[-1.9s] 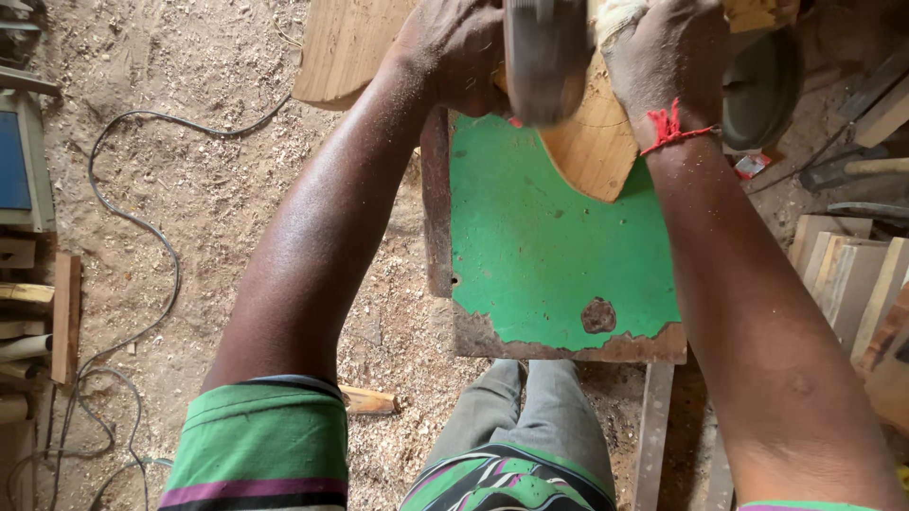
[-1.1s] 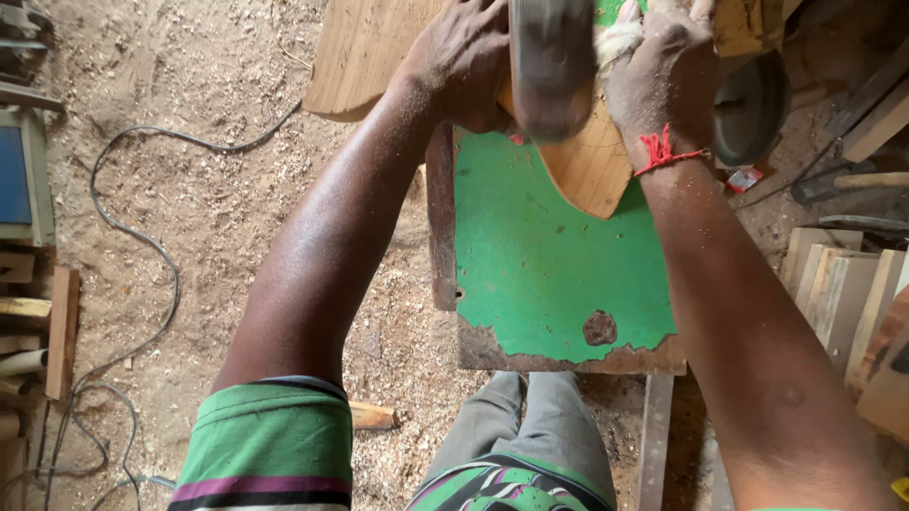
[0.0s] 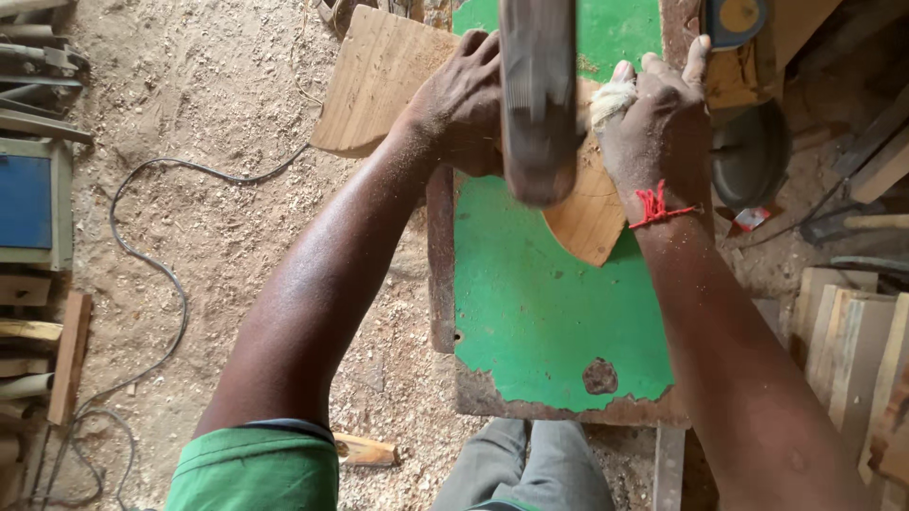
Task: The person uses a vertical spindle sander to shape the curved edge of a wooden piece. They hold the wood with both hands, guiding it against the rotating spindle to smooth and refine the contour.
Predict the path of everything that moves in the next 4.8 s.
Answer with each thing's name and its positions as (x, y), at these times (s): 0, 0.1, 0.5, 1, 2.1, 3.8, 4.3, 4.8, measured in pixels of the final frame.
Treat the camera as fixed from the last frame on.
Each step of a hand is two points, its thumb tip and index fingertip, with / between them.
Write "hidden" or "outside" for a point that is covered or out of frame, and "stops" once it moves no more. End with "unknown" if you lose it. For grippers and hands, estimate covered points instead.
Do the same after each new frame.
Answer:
curved wooden board: (585, 177) (580, 178) (572, 184) (565, 186) (544, 176) (535, 174) stops
right hand: (627, 65)/(637, 95) (625, 66)/(636, 95) (625, 79)/(629, 103) (621, 93)/(621, 97) (614, 95)/(616, 96) (598, 101)/(600, 114) (601, 98)/(603, 115) (598, 103)/(598, 108)

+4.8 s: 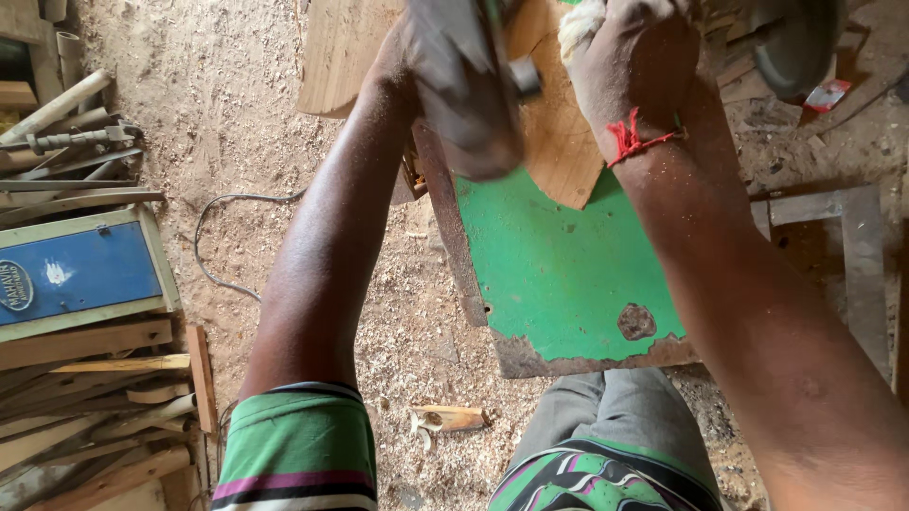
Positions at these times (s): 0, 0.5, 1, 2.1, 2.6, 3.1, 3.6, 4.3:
curved wooden board: (551, 114) (558, 71) (554, 57) (545, 75) (580, 101) (614, 125) (541, 27) (581, 74)
right hand: (602, 10)/(604, 16) outside/(623, 10) outside/(620, 13) (591, 6)/(608, 16) outside outside outside outside

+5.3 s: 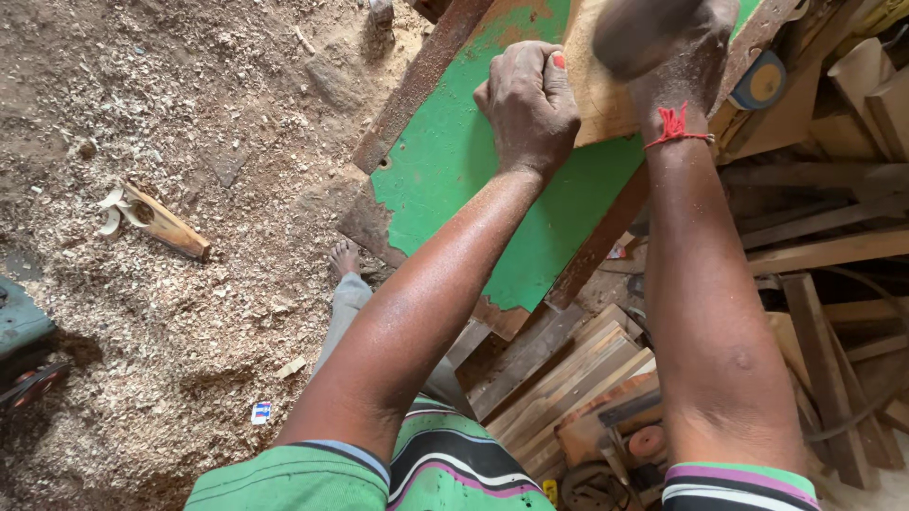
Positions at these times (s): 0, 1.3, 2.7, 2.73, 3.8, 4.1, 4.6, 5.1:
curved wooden board: (589, 71) outside (592, 115) (589, 116) (577, 128) (577, 127) (584, 125) (584, 119)
left hand: (560, 52)/(561, 54) (552, 60)/(554, 60) (547, 62)/(545, 66) (546, 63)/(544, 67) (547, 57)/(545, 61) (555, 58)/(546, 60) (549, 47)/(548, 53) (562, 52)/(550, 53)
right hand: (645, 16)/(668, 5) (630, 30)/(660, 16) (620, 41)/(641, 25) (620, 43)/(640, 27) (647, 61)/(670, 23) (652, 62)/(683, 8) (652, 68)/outside (648, 49)/(703, 3)

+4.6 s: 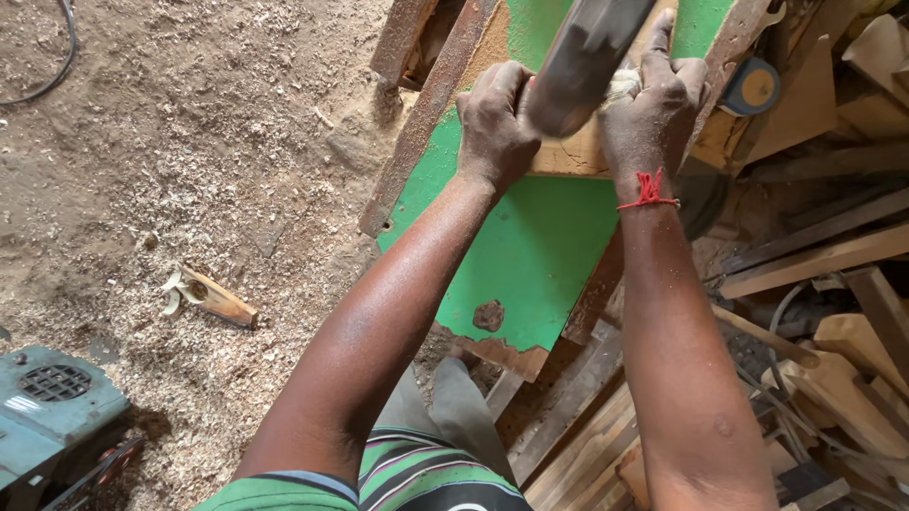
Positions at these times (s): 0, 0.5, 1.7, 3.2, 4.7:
curved wooden board: (579, 145) (579, 139) (589, 143) (583, 152) (614, 135)
left hand: (531, 80)/(531, 85) (544, 82)/(533, 85) (540, 75)/(533, 79) (547, 84)/(541, 91) (566, 61)/(557, 75)
right hand: (638, 80)/(672, 5) (630, 64)/(676, 12) (639, 74)/(682, 18) (653, 105)/(691, 45) (670, 88)/(670, 80)

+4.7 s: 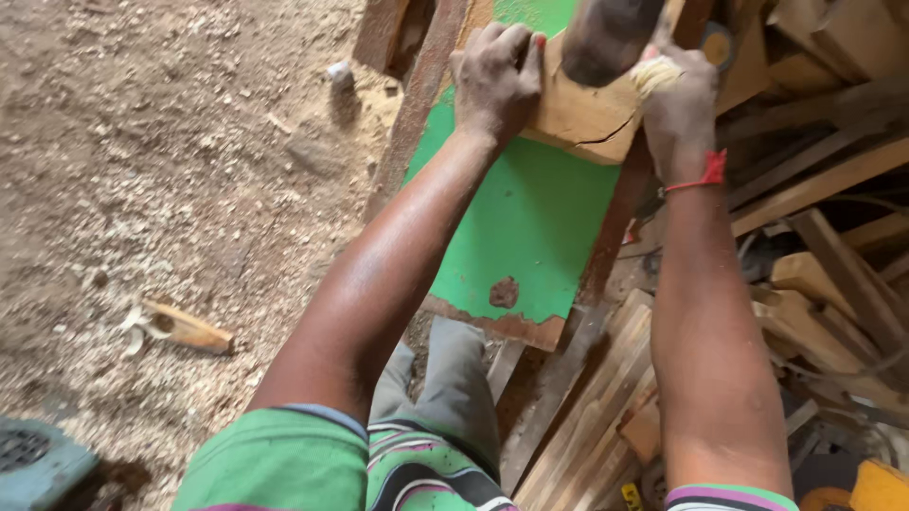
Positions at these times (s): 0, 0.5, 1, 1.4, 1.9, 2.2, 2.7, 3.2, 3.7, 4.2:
curved wooden board: (594, 102) (587, 94) (591, 114) (583, 96) (648, 48) outside (673, 7) (660, 10) (640, 25) (636, 25)
right hand: (640, 52)/(638, 44) (650, 71)/(677, 12) (652, 78)/(658, 30) (649, 71)/(679, 18) (651, 95)/(673, 26) (636, 86)/(673, 29) (631, 102)/(675, 36) (615, 77)/(665, 42) (613, 83)/(661, 47) (600, 78)/(653, 48)

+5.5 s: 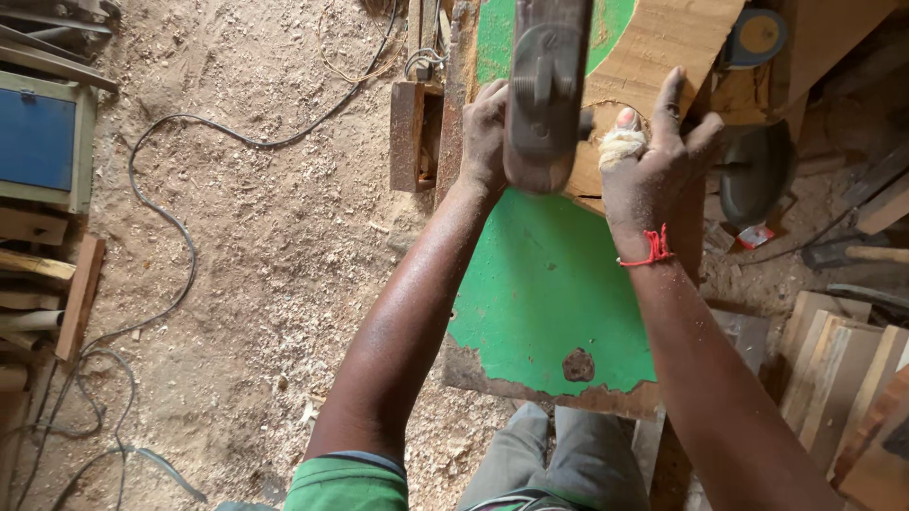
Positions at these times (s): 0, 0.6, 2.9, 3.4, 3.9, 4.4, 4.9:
curved wooden board: (646, 64) (668, 50) (626, 131) (632, 115) (689, 24) outside (693, 31)
left hand: (544, 112)/(535, 91) (561, 105)/(539, 101) unknown
right hand: (626, 117)/(676, 72) (635, 118)/(688, 77) (637, 74)/(678, 1) (635, 74)/outside (634, 82)/(691, 1) (654, 84)/(649, 54) (612, 112)/(678, 42)

